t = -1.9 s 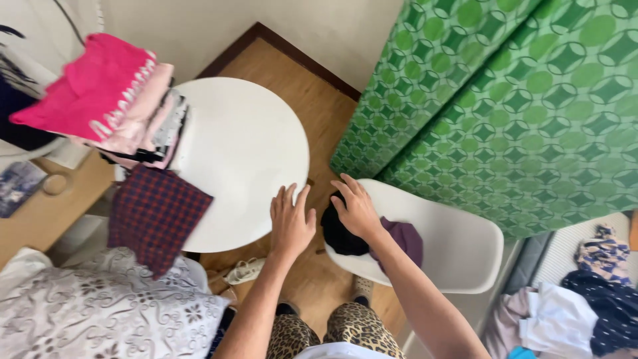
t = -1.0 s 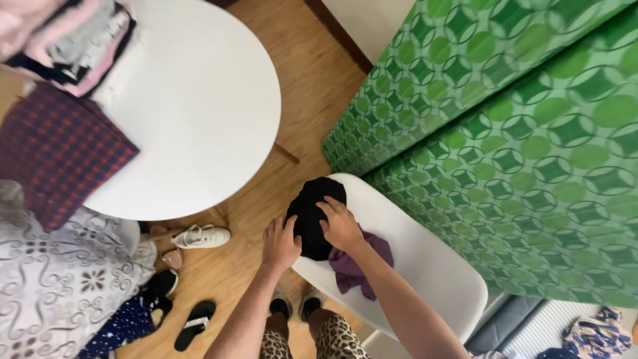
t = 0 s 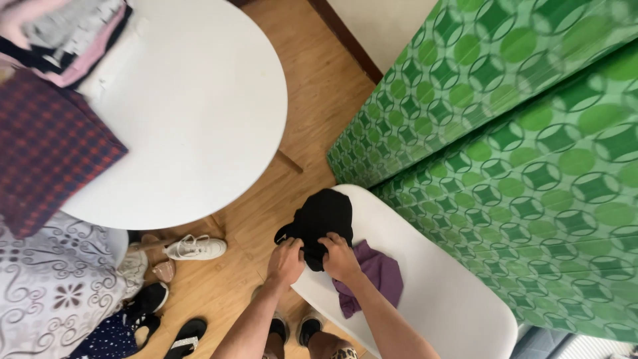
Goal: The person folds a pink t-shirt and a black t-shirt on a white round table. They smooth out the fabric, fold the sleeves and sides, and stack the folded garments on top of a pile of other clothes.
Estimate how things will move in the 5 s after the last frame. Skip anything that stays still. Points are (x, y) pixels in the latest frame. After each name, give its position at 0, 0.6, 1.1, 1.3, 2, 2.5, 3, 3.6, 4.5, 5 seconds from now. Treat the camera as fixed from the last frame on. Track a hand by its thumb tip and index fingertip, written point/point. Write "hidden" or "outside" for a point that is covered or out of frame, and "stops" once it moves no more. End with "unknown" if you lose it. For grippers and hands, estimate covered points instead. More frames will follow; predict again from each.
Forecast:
black t-shirt: (319, 224) (286, 215) (287, 226) (265, 223) (133, 225) (107, 245) (152, 178) (163, 169) (201, 134) (228, 144)
left hand: (299, 252)/(301, 247) (327, 219)/(327, 216) (243, 230)/(234, 196) (158, 224)/(161, 210) outside outside outside outside outside (65, 46)/(75, 46)
right hand: (327, 256)/(322, 239) (318, 243)/(323, 225) (287, 183)/(272, 175) (237, 178)/(226, 183) (49, 212)/(22, 205) (91, 270)/(91, 232) (147, 119)/(126, 99) (137, 51)/(152, 63) outside (251, 18)/(248, 14)

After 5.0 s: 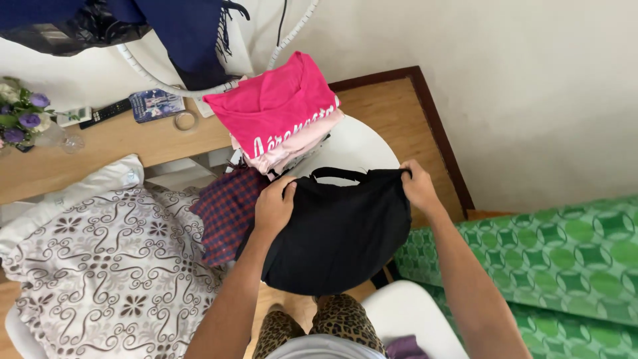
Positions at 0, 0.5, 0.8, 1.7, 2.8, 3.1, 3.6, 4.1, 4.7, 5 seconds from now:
black t-shirt: (337, 231) (346, 223) (342, 223) (339, 227) (346, 226) (343, 233) (359, 239) (322, 233) (322, 231) (317, 227)
left hand: (294, 183)/(295, 178) (290, 184)/(289, 182) (291, 184)/(289, 181) (279, 250)/(263, 239) (320, 200)/(317, 191) (322, 241)/(294, 197) (303, 275)/(298, 275) (242, 214)/(243, 203) (251, 237)/(248, 204) (275, 250)/(248, 206)
right hand: (404, 172)/(402, 166) (394, 164)/(391, 160) (354, 206)/(346, 188) (344, 212)/(336, 189) (325, 199)/(313, 187) (332, 189)/(319, 175) (378, 179)/(371, 165) (379, 175)/(371, 161) (346, 181)/(346, 166) (346, 189)/(355, 164)

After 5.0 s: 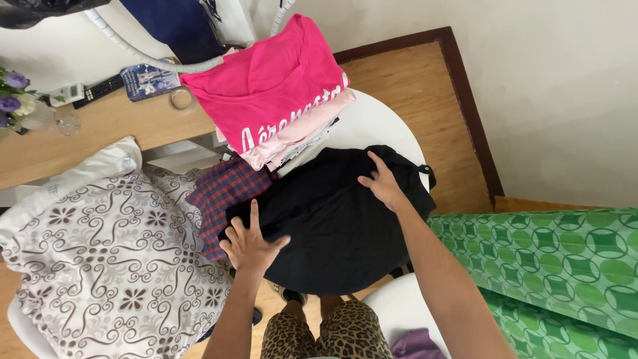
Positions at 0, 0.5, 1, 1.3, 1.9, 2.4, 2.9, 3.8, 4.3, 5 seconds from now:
black t-shirt: (327, 221) (329, 227) (336, 227) (335, 223) (338, 223) (340, 224) (330, 219) (330, 223) (333, 226) (334, 227)
left hand: (284, 247)/(254, 202) (329, 255)/(320, 238) (340, 200)/(330, 174) (340, 185)/(336, 157) (341, 192)/(335, 168) (334, 202)/(333, 179) (289, 217)/(287, 186) (361, 233)/(357, 204) (370, 228)/(367, 201) (366, 221)/(365, 191)
right hand: (358, 180)/(368, 152) (358, 185)/(367, 156) (365, 178)/(368, 161) (390, 159)/(397, 144) (380, 183)/(386, 185) (382, 217)/(393, 212) (355, 216)/(364, 187) (392, 216)/(401, 205) (425, 234)/(426, 235) (423, 267)/(419, 258)

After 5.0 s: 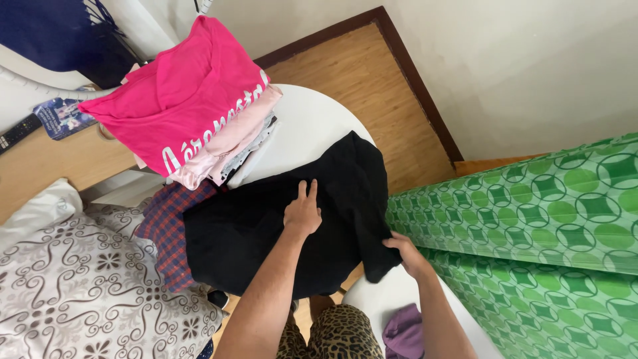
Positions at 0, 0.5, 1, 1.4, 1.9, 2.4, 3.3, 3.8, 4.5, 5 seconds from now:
black t-shirt: (291, 223) (287, 226) (294, 228) (296, 231) (295, 232) (295, 235) (297, 234) (303, 236) (278, 229) (284, 234)
left hand: (318, 210)/(312, 181) (326, 202)/(315, 181) (311, 184)/(310, 194) (282, 228)/(269, 203) (257, 215)/(263, 206) (266, 226)/(254, 213) (247, 223)/(246, 199) (241, 229)/(243, 223) (168, 213)/(167, 202) (205, 266)/(208, 241)
right hand: (385, 243)/(383, 235) (377, 240)/(384, 245) (326, 214)/(314, 201) (334, 197)/(326, 183) (323, 204)/(321, 177) (325, 187)/(321, 178) (338, 186)/(324, 167) (351, 174)/(347, 167) (307, 153)/(307, 145) (322, 178)/(315, 171)

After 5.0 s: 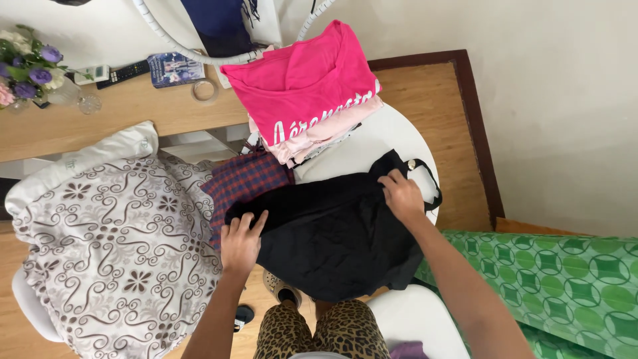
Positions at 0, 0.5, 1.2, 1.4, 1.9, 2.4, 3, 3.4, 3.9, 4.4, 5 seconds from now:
black t-shirt: (334, 231) (334, 232) (330, 226) (328, 228) (335, 229) (336, 239) (342, 245) (340, 244) (336, 239) stops
left hand: (253, 235)/(265, 213) (258, 216)/(250, 197) (243, 195)/(240, 191) (264, 216)/(263, 198) (338, 278)/(341, 258) (354, 310)/(372, 287) (390, 339)/(387, 307) (395, 310)/(384, 299) (371, 279)/(366, 271) (344, 284)/(339, 267) (331, 280)/(329, 270)
right hand: (385, 191)/(380, 182) (393, 178)/(394, 165) (402, 170)/(409, 154) (386, 193)/(391, 169) (404, 245)/(416, 226) (395, 302)/(399, 287) (411, 287)/(404, 290) (408, 282)/(396, 283) (400, 272)/(396, 261) (379, 282)/(402, 257) (378, 281)/(402, 256)

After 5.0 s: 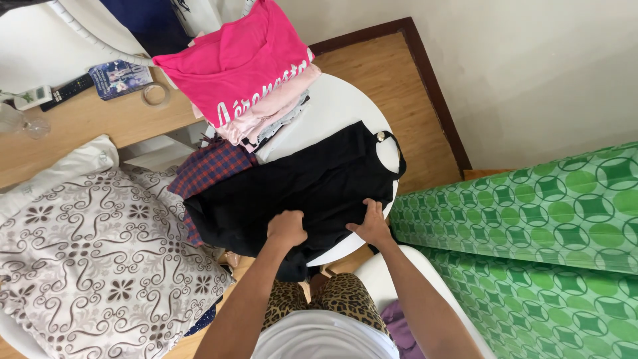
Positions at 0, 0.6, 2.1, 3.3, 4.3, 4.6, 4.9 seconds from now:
left hand: (301, 233)/(298, 226) (311, 171)/(319, 155) (286, 174)/(282, 158) (299, 138)/(296, 137) (306, 139)/(309, 139) (321, 174)/(319, 173) (303, 257)/(310, 256)
right hand: (347, 228)/(366, 200) (356, 223)/(367, 198) (354, 200)/(354, 199) (352, 198)/(354, 199) (348, 214)/(353, 197) (337, 216)/(338, 200) (358, 196)/(345, 203)

